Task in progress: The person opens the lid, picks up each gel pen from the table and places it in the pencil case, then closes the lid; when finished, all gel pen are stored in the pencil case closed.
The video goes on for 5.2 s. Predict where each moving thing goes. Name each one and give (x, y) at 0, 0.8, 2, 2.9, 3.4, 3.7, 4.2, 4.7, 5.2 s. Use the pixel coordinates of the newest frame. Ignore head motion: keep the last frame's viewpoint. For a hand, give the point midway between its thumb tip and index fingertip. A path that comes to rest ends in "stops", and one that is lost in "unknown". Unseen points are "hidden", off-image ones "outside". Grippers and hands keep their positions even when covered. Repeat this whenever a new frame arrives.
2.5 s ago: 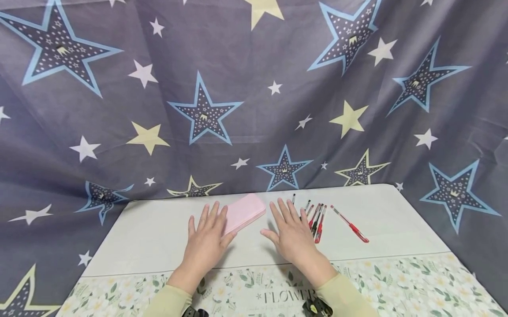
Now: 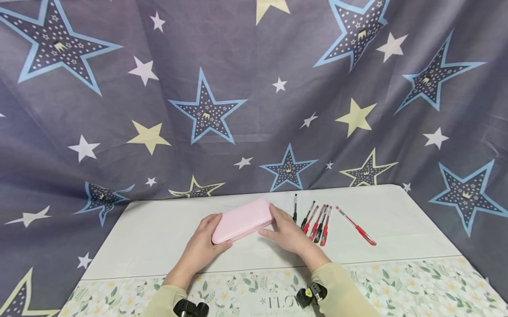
right hand: (261, 216) (263, 221) (269, 228) (239, 231) (240, 232) (241, 232) (242, 232) stops

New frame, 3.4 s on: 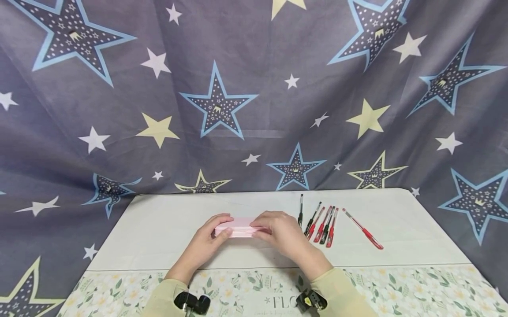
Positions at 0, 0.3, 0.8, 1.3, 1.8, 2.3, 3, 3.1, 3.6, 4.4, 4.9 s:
left hand: (228, 223) (228, 223) (229, 223) (228, 223) (229, 223) (229, 224) (226, 220) (225, 218) (220, 212) (214, 204) (215, 205)
right hand: (246, 229) (247, 230) (248, 230) (251, 229) (250, 226) (250, 225) (266, 218) (268, 218) (274, 223) (275, 228) (273, 229)

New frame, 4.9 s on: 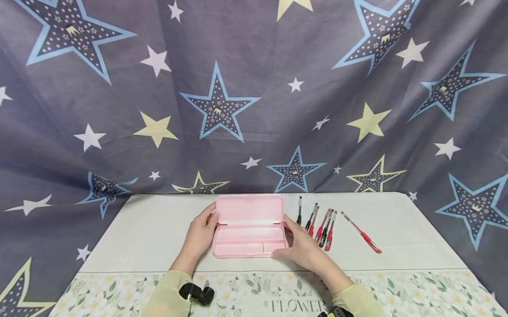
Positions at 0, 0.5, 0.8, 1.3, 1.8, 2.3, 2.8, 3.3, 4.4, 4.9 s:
right hand: (273, 232) (272, 232) (272, 234) (271, 234) (271, 233) (283, 215) (296, 199) (296, 199) (296, 210) (298, 213)

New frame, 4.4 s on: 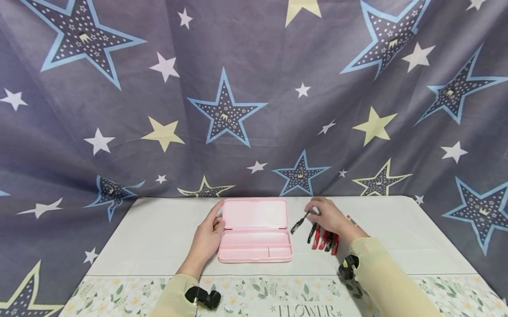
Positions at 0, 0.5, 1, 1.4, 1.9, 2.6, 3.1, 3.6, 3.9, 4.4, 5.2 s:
black gel pen: (302, 220) (303, 215) (306, 208) (311, 202) (290, 208) (259, 227) (253, 233) stops
right hand: (301, 213) (304, 216) (309, 210) (314, 205) (294, 211) (264, 227) (257, 233) (258, 234) (260, 234) (262, 234) (290, 214)

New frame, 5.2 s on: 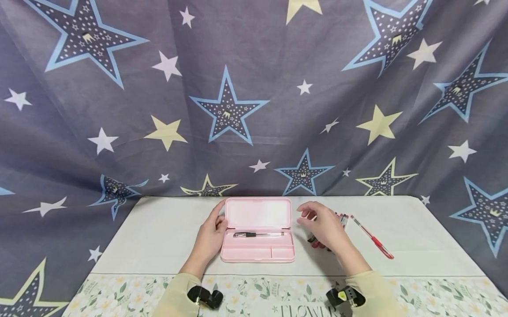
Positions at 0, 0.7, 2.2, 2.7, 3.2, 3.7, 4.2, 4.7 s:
black gel pen: (322, 228) (322, 228) (321, 230) (321, 232) (322, 232) (321, 229) (322, 217) (319, 211)
right hand: (293, 214) (312, 211) (317, 224) (318, 224) (320, 227) (320, 227) (320, 216) (315, 211)

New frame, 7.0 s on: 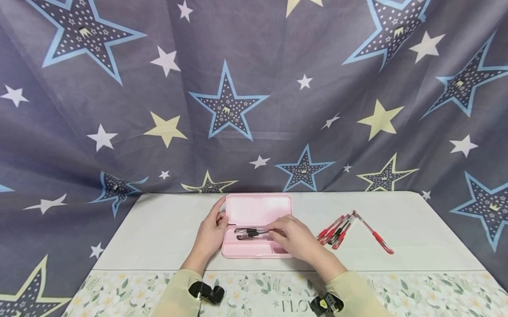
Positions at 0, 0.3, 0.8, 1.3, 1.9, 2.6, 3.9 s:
right hand: (262, 230) (262, 234) (262, 235) (264, 234) (264, 234) (277, 223) (319, 210)

